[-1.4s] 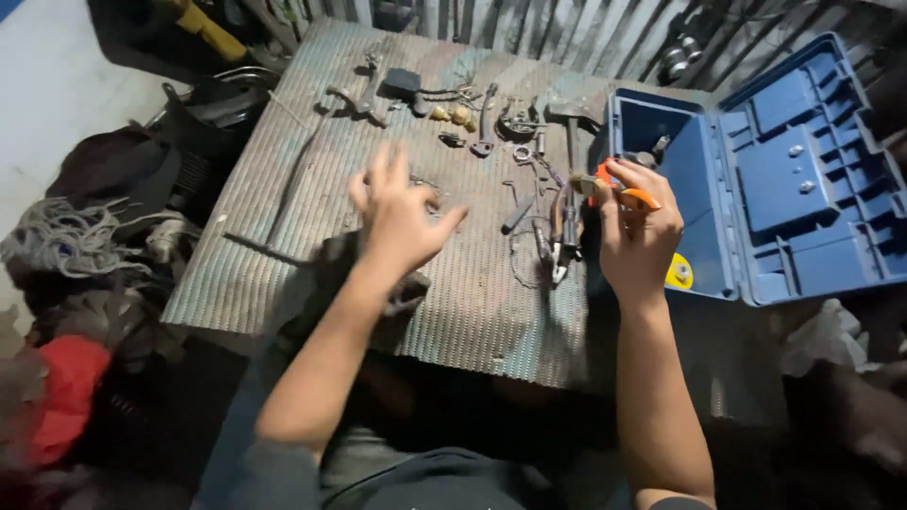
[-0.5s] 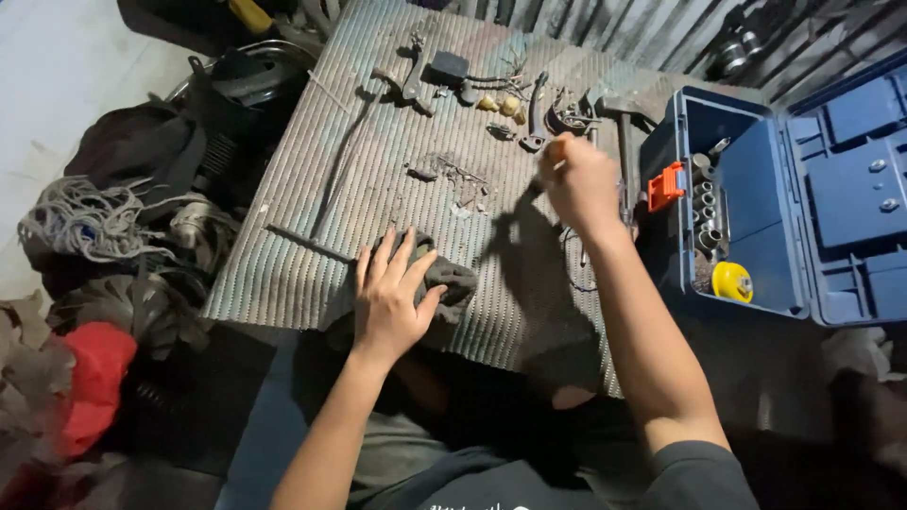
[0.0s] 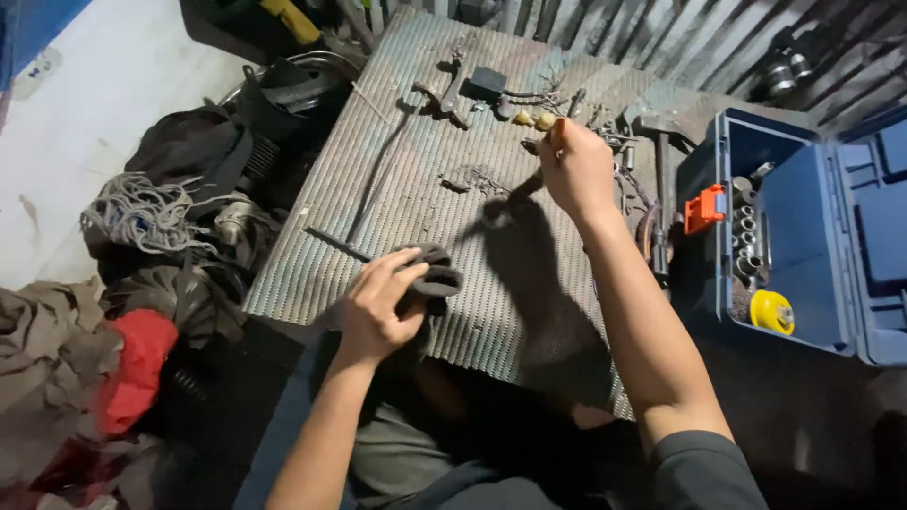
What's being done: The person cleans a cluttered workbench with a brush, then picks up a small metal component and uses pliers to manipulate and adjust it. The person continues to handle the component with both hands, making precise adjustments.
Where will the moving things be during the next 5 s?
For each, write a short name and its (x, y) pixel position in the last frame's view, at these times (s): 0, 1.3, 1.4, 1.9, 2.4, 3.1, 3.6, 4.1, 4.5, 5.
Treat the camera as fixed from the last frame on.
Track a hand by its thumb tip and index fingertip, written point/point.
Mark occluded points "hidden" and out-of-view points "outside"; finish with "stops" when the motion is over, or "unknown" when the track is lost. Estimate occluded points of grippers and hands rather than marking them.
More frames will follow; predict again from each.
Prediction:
orange-handled paintbrush: (540, 173) (543, 208) (527, 195) (550, 188) (556, 211) (536, 180) (515, 151) (529, 144) (529, 157) (471, 150)
right hand: (541, 145)/(555, 152) (534, 199)/(546, 204) (515, 191)/(520, 196) (528, 186)/(537, 190) (546, 196)/(567, 202) (523, 177)/(532, 172) (512, 148)/(515, 144) (510, 147)/(527, 155) (507, 156)/(524, 168) (451, 148)/(466, 150)

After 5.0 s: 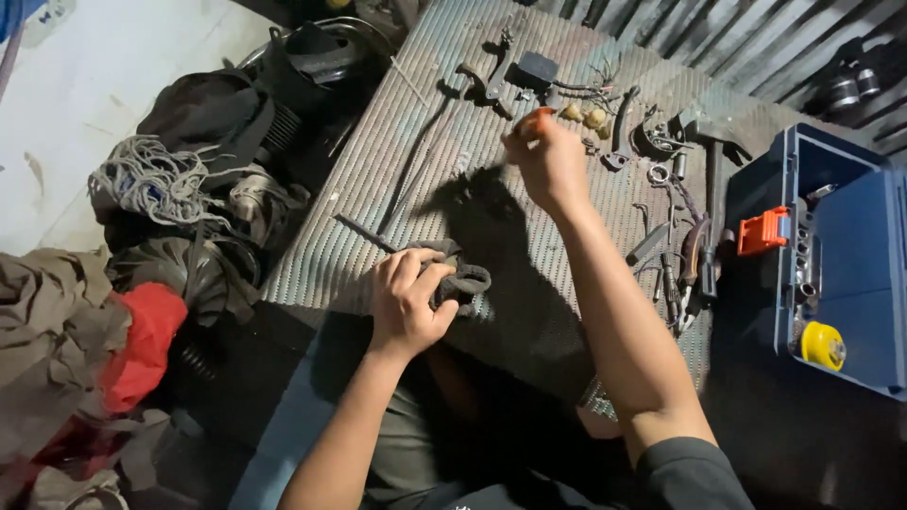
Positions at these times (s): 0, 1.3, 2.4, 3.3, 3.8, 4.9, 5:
orange-handled paintbrush: (522, 142) (626, 182) (655, 180) (647, 183) (675, 184) (717, 165) (717, 165)
left hand: (446, 297)/(452, 275) (485, 251)/(477, 224) (513, 194)/(508, 189) (495, 170)/(493, 176) (565, 136)/(558, 142) (598, 147)/(592, 153) (598, 147)/(591, 153)
right hand: (499, 137)/(515, 141) (626, 173)/(617, 178) (628, 171)/(615, 175) (586, 197)/(584, 192) (620, 179)/(618, 196) (666, 135)/(679, 134) (667, 114)/(669, 119)

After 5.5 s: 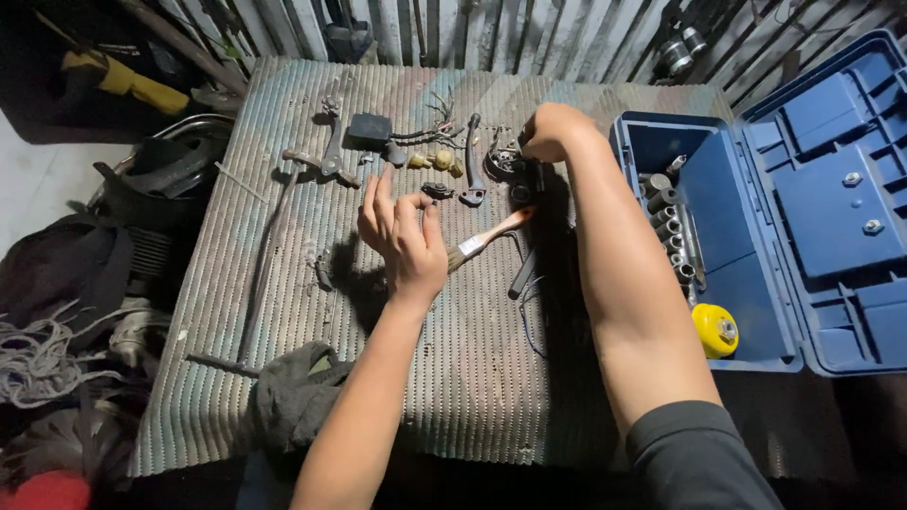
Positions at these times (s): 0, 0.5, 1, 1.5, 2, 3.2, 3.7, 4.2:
small black metal component: (437, 190) (437, 190) (436, 187) (450, 199) (445, 215) (447, 226) (433, 223) (441, 223)
left hand: (429, 205)/(428, 211) (427, 204)/(428, 207) (401, 199)/(397, 203) (420, 203)/(423, 212) (426, 213)/(429, 222) (435, 225)/(435, 216) (422, 224)/(446, 213) (442, 233)/(445, 207)
right hand: (526, 150)/(527, 148) (518, 145)/(518, 140) (436, 200)/(447, 187) (455, 207)/(448, 202) (449, 223)/(443, 218) (445, 233)/(442, 217) (435, 224)/(438, 220) (439, 217)/(446, 219)

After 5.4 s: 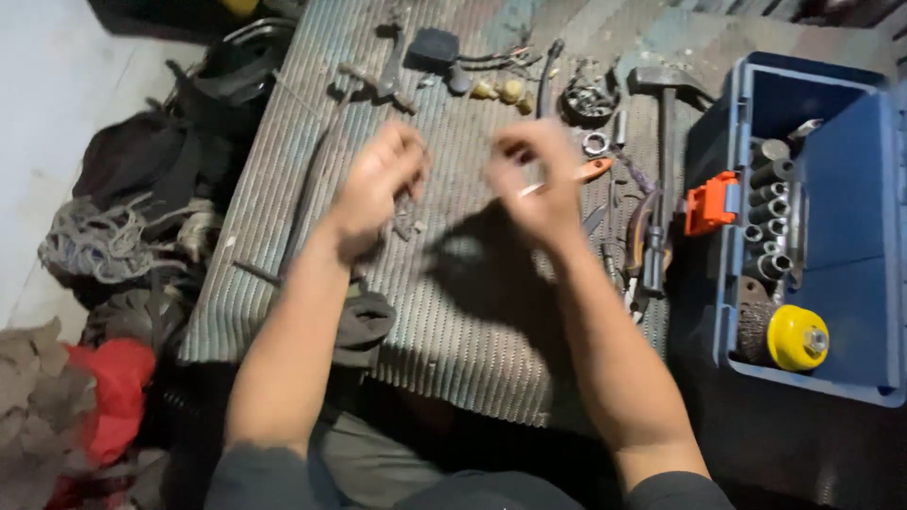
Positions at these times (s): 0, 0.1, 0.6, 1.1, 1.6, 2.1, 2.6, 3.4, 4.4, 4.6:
small black metal component: (367, 122) (358, 118) (257, 139) (233, 144) (228, 148) (222, 149) (219, 153) (239, 153) (251, 152) (253, 152)
short dark curved piece: (369, 201) (369, 201) (369, 201) (369, 201) (369, 201) (361, 204) (434, 161) (453, 158) (501, 147) (498, 146)
left hand: (418, 148)/(422, 153) (356, 116)/(354, 116) (246, 135)/(257, 143) (226, 141)/(235, 142) (223, 145)/(231, 148) (215, 147)/(222, 147) (210, 149)/(220, 151) (231, 150)/(239, 156) (246, 151)/(250, 151) (245, 148)/(251, 150)
right hand: (487, 154)/(494, 138) (586, 112)/(589, 102) (658, 115)/(664, 102) (403, 220)/(400, 200) (419, 181)/(427, 184) (376, 212)/(387, 208) (439, 166)/(447, 169) (411, 212)/(410, 210) (490, 156)/(501, 139) (461, 169)/(462, 164)

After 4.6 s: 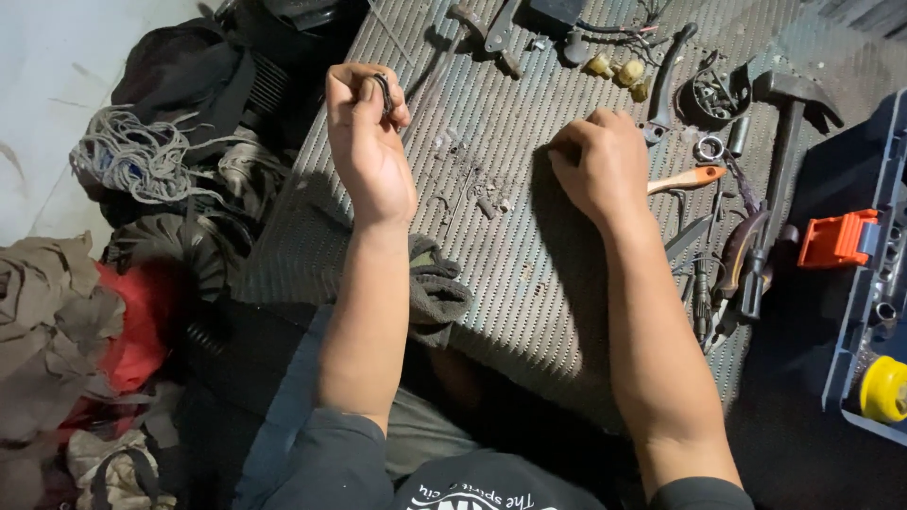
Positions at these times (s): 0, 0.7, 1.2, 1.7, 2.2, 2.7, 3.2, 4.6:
small black metal component: (383, 95) (497, 164) (499, 173) (514, 189) (561, 232) (544, 225) (525, 171) (513, 163)
left hand: (376, 89)/(379, 92) (502, 165)/(499, 160) (510, 180)/(505, 168) (531, 195)/(522, 186) (562, 244)/(553, 231) (552, 241)/(544, 219) (526, 165)/(527, 164) (505, 146)/(506, 156)
right hand: (557, 148)/(559, 144) (525, 170)/(518, 171) (527, 175)/(524, 181) (543, 196)/(547, 203) (573, 234)/(589, 242) (556, 220)/(557, 217) (557, 163)/(552, 152) (529, 158)/(527, 149)

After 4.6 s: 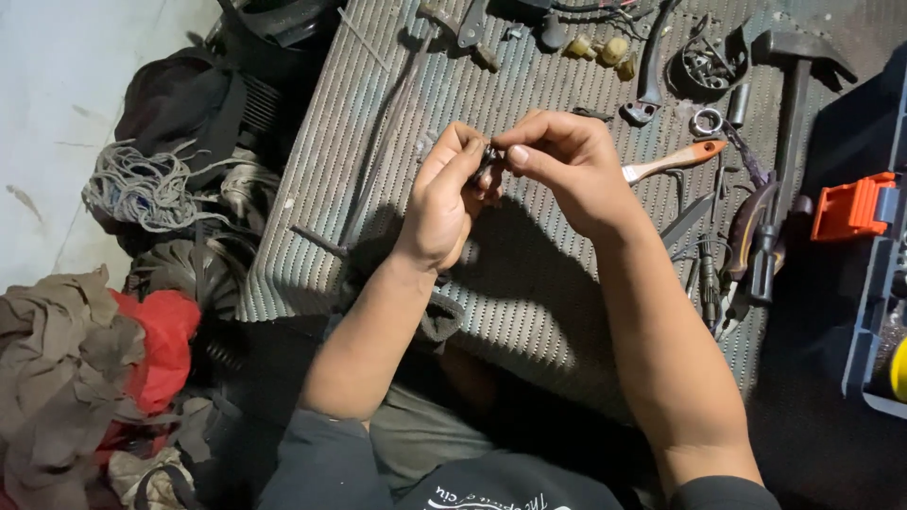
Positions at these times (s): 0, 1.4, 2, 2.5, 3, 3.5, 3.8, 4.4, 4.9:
brown-handled pliers: (738, 249) (738, 249) (738, 249) (738, 286) (752, 263) (767, 238) (757, 211) (702, 234) (675, 225)
black socket wrench: (764, 262) (764, 262) (764, 262) (754, 271) (744, 280) (736, 288) (718, 278) (674, 198) (680, 200)
left hand: (477, 144)/(480, 154) (482, 141)/(481, 156) (483, 141)/(485, 149) (485, 136)/(493, 160) (488, 147)/(484, 169) (488, 142)/(488, 153) (484, 133)/(492, 154) (488, 143)/(485, 161) (489, 136)/(501, 157)
right hand: (502, 154)/(499, 144) (496, 163)/(504, 147) (496, 152)/(498, 137) (711, 194)/(736, 199) (749, 217)/(760, 208) (794, 195)/(798, 167) (754, 167)/(777, 120) (733, 224)/(763, 235) (660, 249)/(684, 276)

